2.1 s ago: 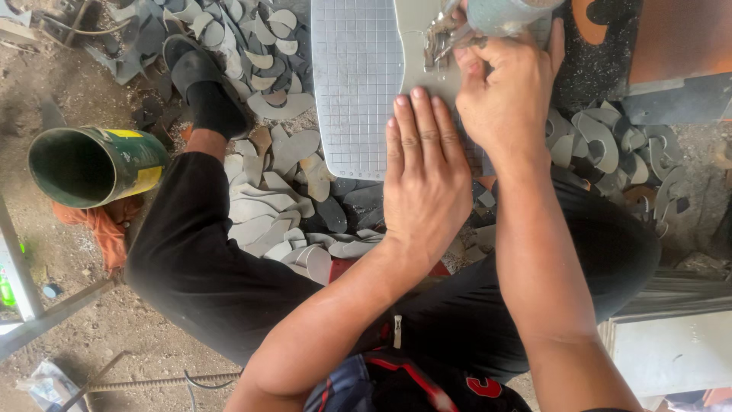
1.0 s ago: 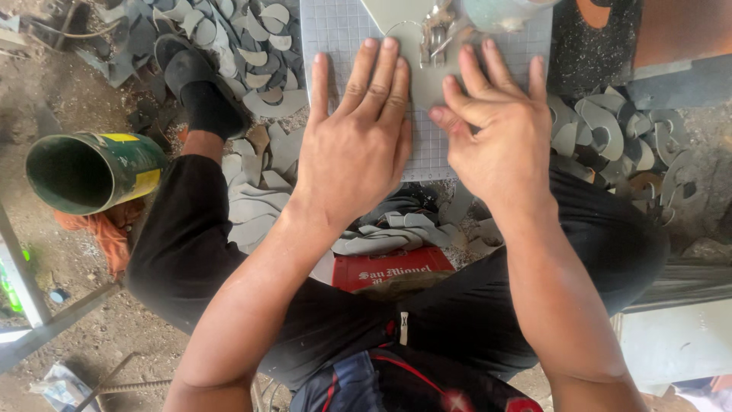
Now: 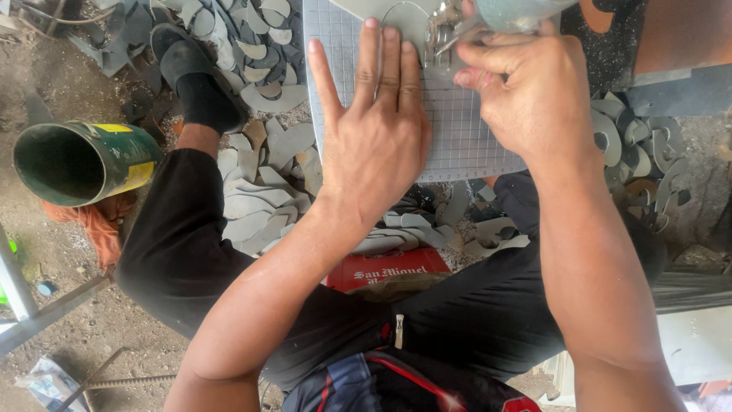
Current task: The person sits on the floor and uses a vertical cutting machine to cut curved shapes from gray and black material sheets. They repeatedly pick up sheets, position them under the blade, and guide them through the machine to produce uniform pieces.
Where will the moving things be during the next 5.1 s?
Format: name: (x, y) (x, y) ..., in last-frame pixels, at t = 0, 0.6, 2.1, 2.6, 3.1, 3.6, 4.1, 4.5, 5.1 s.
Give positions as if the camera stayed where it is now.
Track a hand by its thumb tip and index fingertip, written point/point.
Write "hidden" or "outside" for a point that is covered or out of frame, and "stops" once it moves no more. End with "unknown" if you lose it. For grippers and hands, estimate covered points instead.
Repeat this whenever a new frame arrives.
curved gray sheet piece: hidden hidden hidden (399, 259) (458, 229) (427, 139) (420, 89) (416, 83) (430, 81)
left hand: (413, 102)/(403, 45) (412, 97)/(398, 39) (357, 227)/(355, 225) (383, 257)/(380, 255) (388, 242)/(397, 230) (386, 150)/(377, 110) (382, 115)/(373, 65) (382, 106)/(376, 56) (402, 112)/(381, 72)
right hand: (469, 72)/(456, 47) (482, 47)/(473, 19) (708, 137)/(687, 140) (584, 189)/(579, 195) (499, 225)/(503, 181) (469, 164)/(454, 138) (475, 113)/(458, 90) (478, 103)/(460, 84) (483, 73)/(469, 65)

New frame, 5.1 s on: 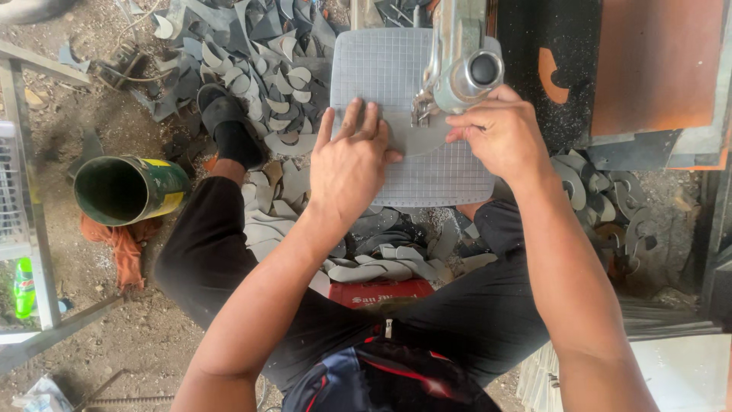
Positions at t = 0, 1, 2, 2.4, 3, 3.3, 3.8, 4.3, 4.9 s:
curved gray sheet piece: (419, 134) (421, 124) (413, 114) (409, 103) (406, 96) (413, 100) (402, 86) (397, 78) (396, 72)
left hand: (396, 156)/(381, 125) (418, 151)/(391, 127) (409, 189)/(403, 149) (415, 180)/(408, 139) (418, 180)/(411, 131) (399, 158)/(400, 117) (401, 151)/(399, 108) (399, 146)/(399, 105) (398, 143)/(398, 97)
right hand: (459, 129)/(448, 123) (465, 91)/(468, 85) (436, 125)/(432, 115) (437, 115)/(430, 89) (432, 145)/(436, 127) (422, 163)/(433, 142) (442, 146)/(436, 120) (448, 137)/(436, 119) (451, 121)/(441, 91)

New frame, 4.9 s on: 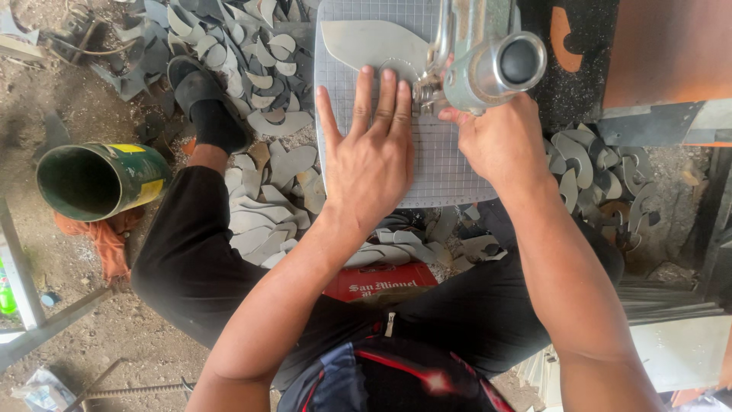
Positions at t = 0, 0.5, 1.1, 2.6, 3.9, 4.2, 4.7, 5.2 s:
curved gray sheet piece: (396, 50) (394, 45) (407, 15) (555, 139) stops
curved gray sheet piece: hidden hidden hidden (418, 213) (406, 116) (412, 120) (414, 117) (420, 114)
left hand: (399, 135)/(399, 82) (398, 126)/(400, 73) (392, 114)/(408, 60) (392, 200)/(390, 192) (379, 135)/(371, 94) (393, 146)/(372, 114) (418, 150)/(383, 123) (431, 169)/(391, 131)
right hand: (460, 108)/(450, 73) (456, 104)/(445, 68) (471, 82)/(471, 67) (461, 249)/(464, 212) (461, 127)/(445, 112) (470, 101)/(457, 98) (472, 56)/(463, 41) unknown

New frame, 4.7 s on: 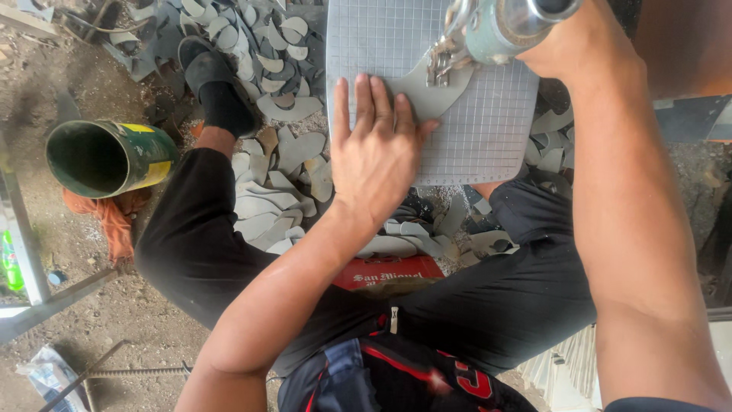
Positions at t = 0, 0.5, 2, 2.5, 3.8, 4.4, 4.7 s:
curved gray sheet piece: (430, 89) (436, 88) (432, 56) (439, 52) (422, 31) (414, 29) (408, 28)
left hand: (433, 124)/(398, 97) (446, 145)/(405, 104) (451, 148)/(441, 97) (436, 158)/(434, 95) (422, 112)/(418, 62) (421, 108)/(417, 54) (420, 100)/(416, 44)

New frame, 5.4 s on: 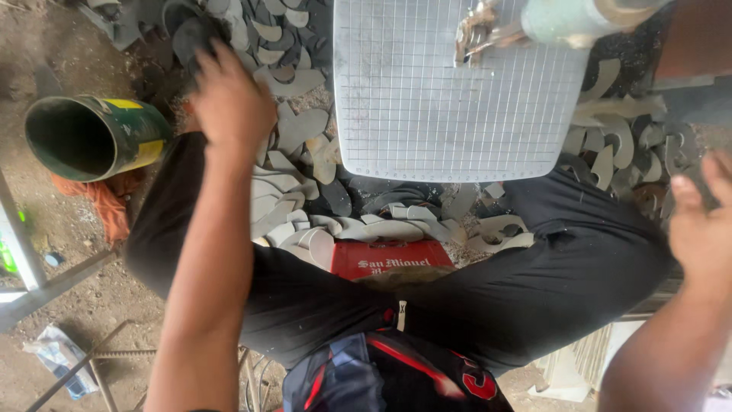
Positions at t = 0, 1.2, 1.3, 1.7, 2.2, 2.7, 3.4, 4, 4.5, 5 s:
curved gray sheet piece: hidden (399, 162) (405, 138) (430, 104) (437, 75) (444, 73) (455, 53) (444, 61) (446, 47) (443, 28)
left hand: (267, 88)/(244, 65) (416, 217)/(418, 210) (434, 217)/(436, 200) (390, 135)/(392, 87) (398, 100)/(393, 54) (417, 98)/(399, 50) (444, 87)/(408, 50) (415, 149)/(397, 75) (421, 154)/(409, 95) (462, 147)/(438, 94)

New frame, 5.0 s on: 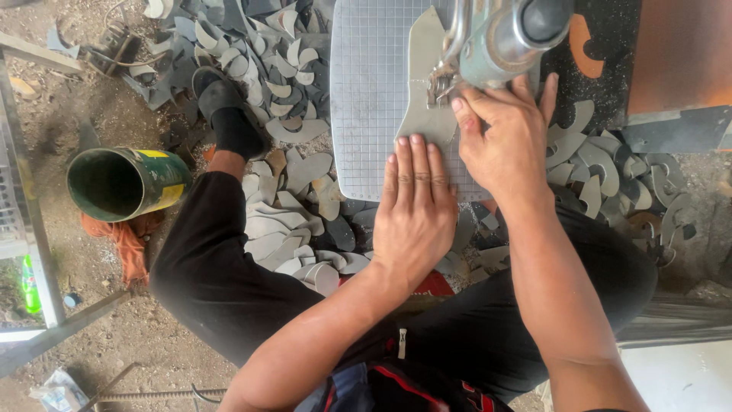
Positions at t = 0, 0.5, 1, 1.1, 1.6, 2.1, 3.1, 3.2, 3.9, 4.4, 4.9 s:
curved gray sheet piece: (428, 94) (428, 87) (422, 77) (422, 80) (428, 78) (418, 71) (404, 57) (403, 57) (399, 48) (424, 32) hidden
left hand: (449, 185)/(426, 144) (467, 180)/(449, 132) (471, 172)/(447, 120) (457, 173)/(447, 125) (418, 155)/(410, 109) (416, 150)/(408, 103) (419, 140)/(408, 97) (420, 139)/(408, 95) (420, 133)/(408, 88) (372, 123)/(388, 72) (364, 237)/(362, 237)
right hand: (457, 100)/(456, 89) (468, 95)/(456, 76) (466, 91)/(465, 87) (461, 113)/(463, 104) (438, 150)/(455, 123) (442, 139)/(453, 109) (469, 112)/(454, 93) (468, 109)/(454, 90) (471, 94)/(462, 62) (512, 98)/(503, 80) (618, 185)/(616, 186)

